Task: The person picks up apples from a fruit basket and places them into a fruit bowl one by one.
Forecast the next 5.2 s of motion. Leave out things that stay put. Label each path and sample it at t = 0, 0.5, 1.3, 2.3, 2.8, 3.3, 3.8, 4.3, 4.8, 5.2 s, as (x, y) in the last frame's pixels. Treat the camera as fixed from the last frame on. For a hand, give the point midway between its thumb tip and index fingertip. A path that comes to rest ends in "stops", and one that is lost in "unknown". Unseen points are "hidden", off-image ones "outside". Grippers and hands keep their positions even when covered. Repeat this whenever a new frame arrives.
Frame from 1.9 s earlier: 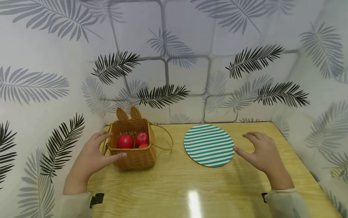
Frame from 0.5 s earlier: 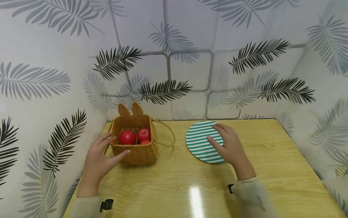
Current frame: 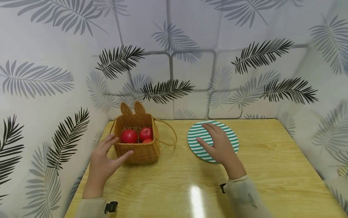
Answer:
right hand: (198, 130) (195, 131) (186, 133) (168, 135) (159, 138) (150, 140) (145, 141) (145, 142) (145, 142) (148, 144)

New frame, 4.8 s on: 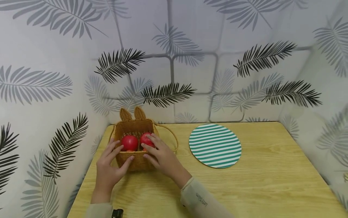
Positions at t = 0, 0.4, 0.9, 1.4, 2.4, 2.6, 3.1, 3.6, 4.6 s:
wicker basket with bunny ears: (136, 146) (138, 148) (140, 149) (142, 151) (146, 155) (147, 156) (148, 160) stops
left hand: (134, 149) (136, 152) (138, 154) (140, 155) (143, 158) (144, 160) (146, 163) (146, 165) (147, 166)
right hand: (146, 147) (149, 149) (152, 151) (155, 153) (159, 158) (160, 160) (161, 164) (162, 164) (164, 166)

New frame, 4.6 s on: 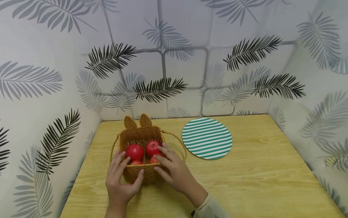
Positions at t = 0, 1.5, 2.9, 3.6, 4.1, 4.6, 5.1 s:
left hand: (140, 160) (140, 148) (150, 133) (153, 140) (154, 144) stops

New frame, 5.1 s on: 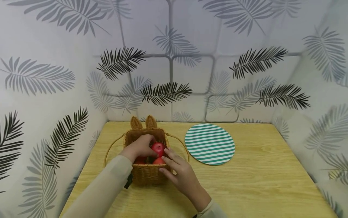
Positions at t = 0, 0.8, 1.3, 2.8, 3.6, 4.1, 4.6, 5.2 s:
red apple: (158, 150) (158, 150) (158, 149) (155, 143) (155, 141) (155, 140) (158, 137) (170, 136)
left hand: (160, 146) (162, 147) (161, 145) (159, 138) (158, 135) (158, 135) (159, 132) (171, 132)

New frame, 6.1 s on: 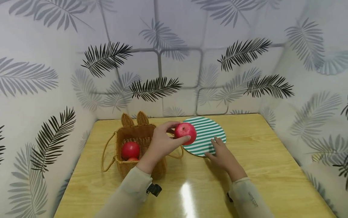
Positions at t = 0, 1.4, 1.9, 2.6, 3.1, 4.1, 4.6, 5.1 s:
red apple: (185, 134) (205, 140) stops
left hand: (185, 129) (204, 134) (203, 133) (204, 135) (206, 133) (187, 124) (167, 127) (156, 129)

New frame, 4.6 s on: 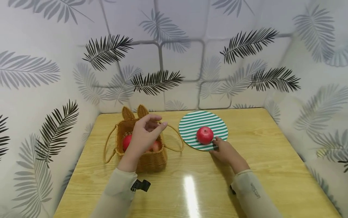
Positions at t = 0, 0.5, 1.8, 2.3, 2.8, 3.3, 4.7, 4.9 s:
left hand: (166, 121) (155, 123) (153, 126) (151, 130) (153, 139) (156, 142) (160, 142) (160, 142)
right hand: (209, 143) (202, 141) (155, 148) stops

